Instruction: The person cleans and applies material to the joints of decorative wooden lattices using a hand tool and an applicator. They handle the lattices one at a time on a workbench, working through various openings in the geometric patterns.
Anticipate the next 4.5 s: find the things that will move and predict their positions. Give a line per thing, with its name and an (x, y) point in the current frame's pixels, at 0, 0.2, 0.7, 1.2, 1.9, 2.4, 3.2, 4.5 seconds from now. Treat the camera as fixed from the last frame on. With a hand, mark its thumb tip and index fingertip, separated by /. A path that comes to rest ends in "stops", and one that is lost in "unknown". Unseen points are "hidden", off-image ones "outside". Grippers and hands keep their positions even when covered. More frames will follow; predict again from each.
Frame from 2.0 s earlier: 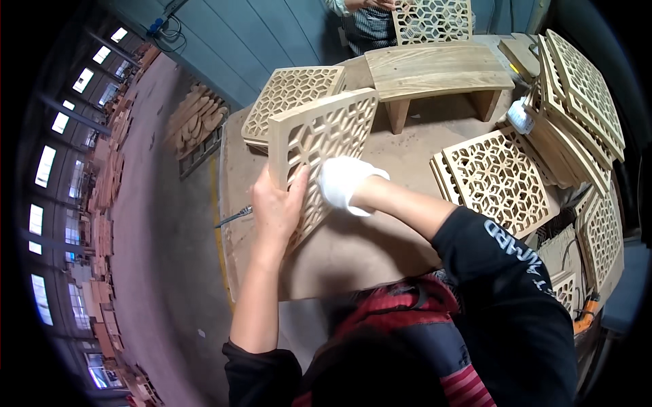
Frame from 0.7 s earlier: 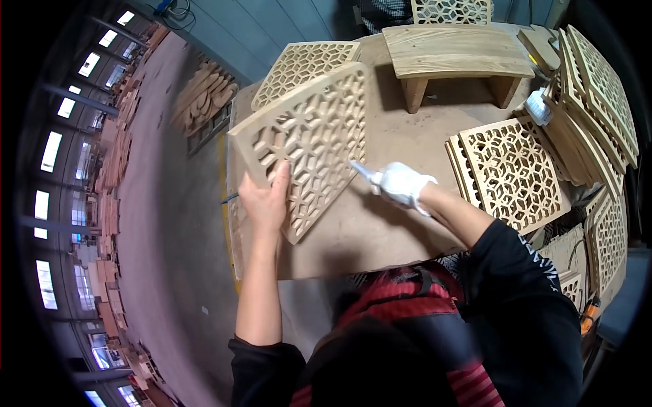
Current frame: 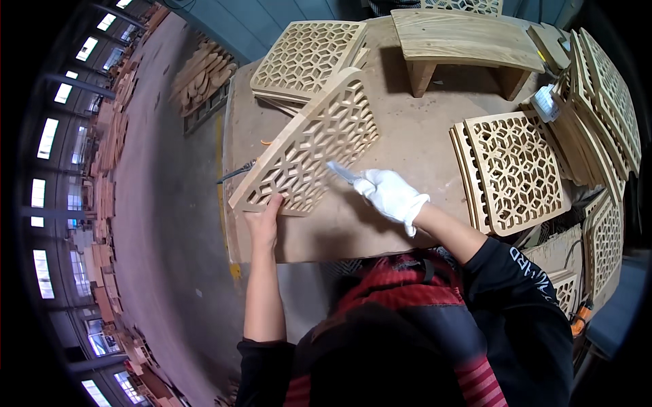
wooden lattice panel: (314, 148) (313, 153) (313, 146) (309, 145) (309, 142) (305, 142) (298, 140) (297, 138)
sandpaper-wrapped wooden stick: (350, 177) (337, 179) (324, 168) (321, 172) (320, 170) (312, 167) (325, 182) (314, 158)
left hand: (279, 192)/(263, 177) (266, 204)/(246, 175) (296, 153)/(283, 141) (294, 134)/(283, 148) (300, 153)/(282, 145) (295, 152)/(278, 145) (281, 144)/(268, 136) (283, 144)/(268, 139)
right hand: (354, 181)/(361, 193) (344, 184)/(347, 190) (322, 168)/(335, 178) (309, 167)/(329, 194) (305, 157)/(313, 177) (304, 158)/(299, 176) (337, 186)/(338, 175) (319, 161)/(317, 160)

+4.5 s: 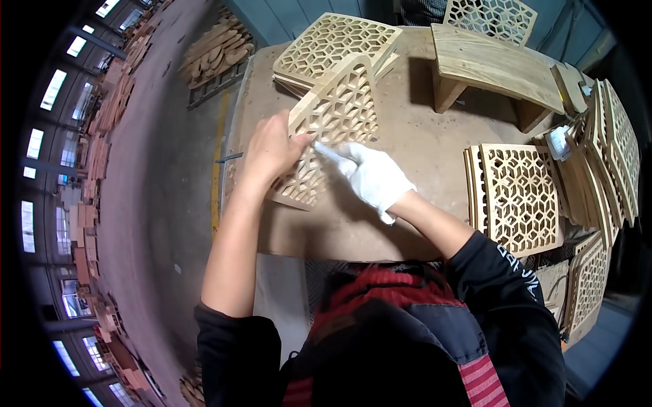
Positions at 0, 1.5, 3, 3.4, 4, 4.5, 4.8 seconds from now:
sandpaper-wrapped wooden stick: (334, 156) (322, 149) (349, 163) (323, 142) (318, 142) (314, 142) (313, 139)
left hand: (306, 135)/(290, 127) (311, 136)/(295, 129) (304, 148)/(294, 118) (305, 155)/(301, 104) (296, 143)/(301, 103) (295, 149)/(302, 108) (309, 151)/(304, 108)
right hand: (340, 160)/(336, 158) (324, 157)/(326, 156) (360, 173)/(369, 181) (337, 158)/(344, 157) (310, 148)/(317, 143) (319, 158)/(319, 155) (323, 164)/(321, 151)

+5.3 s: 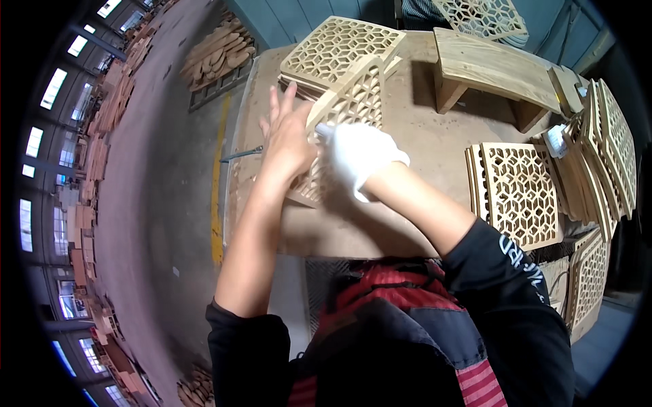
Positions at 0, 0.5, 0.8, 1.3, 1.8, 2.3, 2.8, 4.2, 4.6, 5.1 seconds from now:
wooden lattice panel: (327, 124) (331, 120) (331, 123) (332, 129) (335, 125) (335, 121) (333, 124) (345, 124) (345, 126) (347, 137)
sandpaper-wrapped wooden stick: (327, 132) (344, 139) (355, 143) (372, 151) (369, 132) (359, 119) (348, 107) (407, 155) (406, 142) (389, 113)
left hand: (316, 143)/(318, 108) (315, 137)/(319, 104) (323, 141)/(321, 103) (312, 146)/(315, 101) (322, 135)/(310, 110) (331, 133)/(313, 119) (327, 130)/(311, 116) (323, 128)/(310, 113) (341, 115)/(330, 89) (346, 129)/(332, 107)
right hand: (319, 148)/(331, 144) (323, 148)/(333, 142) (332, 149)/(329, 137) (383, 171)/(388, 163) (377, 141)/(382, 154) (352, 119)/(358, 119) (355, 131)/(365, 128) (415, 166)/(417, 171) (414, 148)/(420, 163) (404, 127)/(405, 135)

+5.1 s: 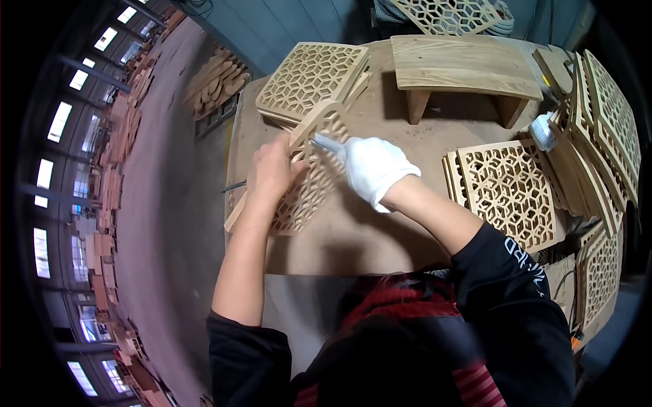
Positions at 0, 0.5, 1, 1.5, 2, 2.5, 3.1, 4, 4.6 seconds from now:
sandpaper-wrapped wooden stick: (332, 144) (319, 137) (301, 119) (320, 141) (333, 149) (326, 143) (324, 143) (370, 205) (322, 155)
left hand: (302, 163)/(287, 146) (303, 159)/(286, 143) (308, 153)/(292, 137) (300, 153)/(287, 132) (302, 156)/(288, 136) (302, 159)/(284, 146) (302, 157)/(285, 142) (296, 152)/(283, 134) (303, 165)/(287, 142)
right hand: (346, 156)/(354, 161) (325, 149)/(329, 148) (323, 141)/(332, 142) (333, 164)/(327, 148) (342, 158)/(354, 166) (337, 156)/(343, 159) (332, 149)/(332, 146) (369, 203)/(377, 207) (325, 165)/(322, 161)

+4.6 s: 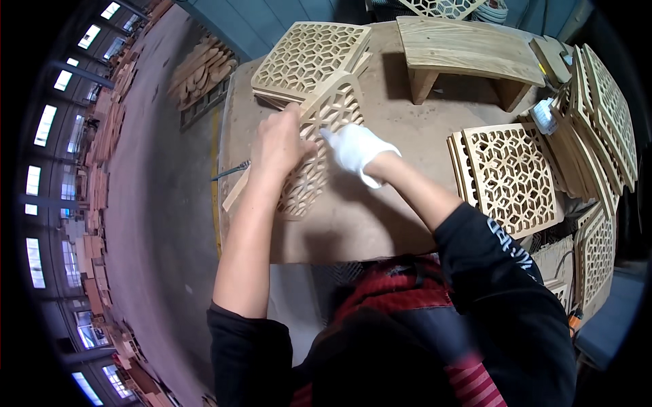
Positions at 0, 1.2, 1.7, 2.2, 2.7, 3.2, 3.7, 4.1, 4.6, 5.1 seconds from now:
sandpaper-wrapped wooden stick: (327, 135) (326, 139) (368, 183) (321, 146) (320, 146) (318, 147) (323, 150) (364, 180) (346, 138) (340, 134)
left hand: (309, 145)/(292, 122) (315, 147)/(296, 126) (312, 143)/(296, 118) (316, 122)/(288, 121) (321, 122)/(290, 124) (319, 121)/(288, 123) (321, 123)/(289, 126) (316, 120)/(285, 121) (314, 122)/(282, 125) (320, 121)/(288, 122)
right hand: (332, 145)/(327, 142) (320, 133)/(329, 157) (375, 193)/(373, 203) (331, 156)/(332, 160) (323, 158)/(324, 155) (326, 162)/(326, 157) (332, 167)/(323, 152) (376, 189)/(364, 178) (353, 142)/(357, 147) (343, 141)/(344, 140)

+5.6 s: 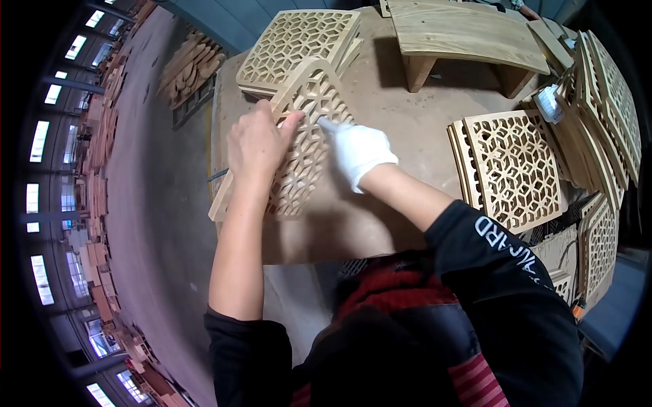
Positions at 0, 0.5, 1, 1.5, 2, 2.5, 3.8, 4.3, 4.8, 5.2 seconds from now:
sandpaper-wrapped wooden stick: (328, 125) (328, 156) (329, 155) (320, 149) (322, 153) (324, 158) (354, 159) (340, 151) (334, 149) (331, 144)
left hand: (301, 113)/(266, 118) (303, 115)/(268, 121) (313, 122)/(286, 126) (310, 116)/(281, 118) (313, 112)/(277, 118) (313, 119)/(277, 125) (317, 122)/(282, 126) (319, 122)/(283, 127) (316, 124)/(281, 127) (319, 119)/(279, 123)
right hand: (337, 140)/(330, 124) (342, 167)/(351, 174) (334, 165)/(345, 164) (327, 159)/(331, 161) (323, 158)/(326, 155) (335, 171)/(340, 166) (358, 164)/(370, 177) (348, 158)/(332, 145) (343, 156)/(328, 144) (336, 154)/(333, 151)

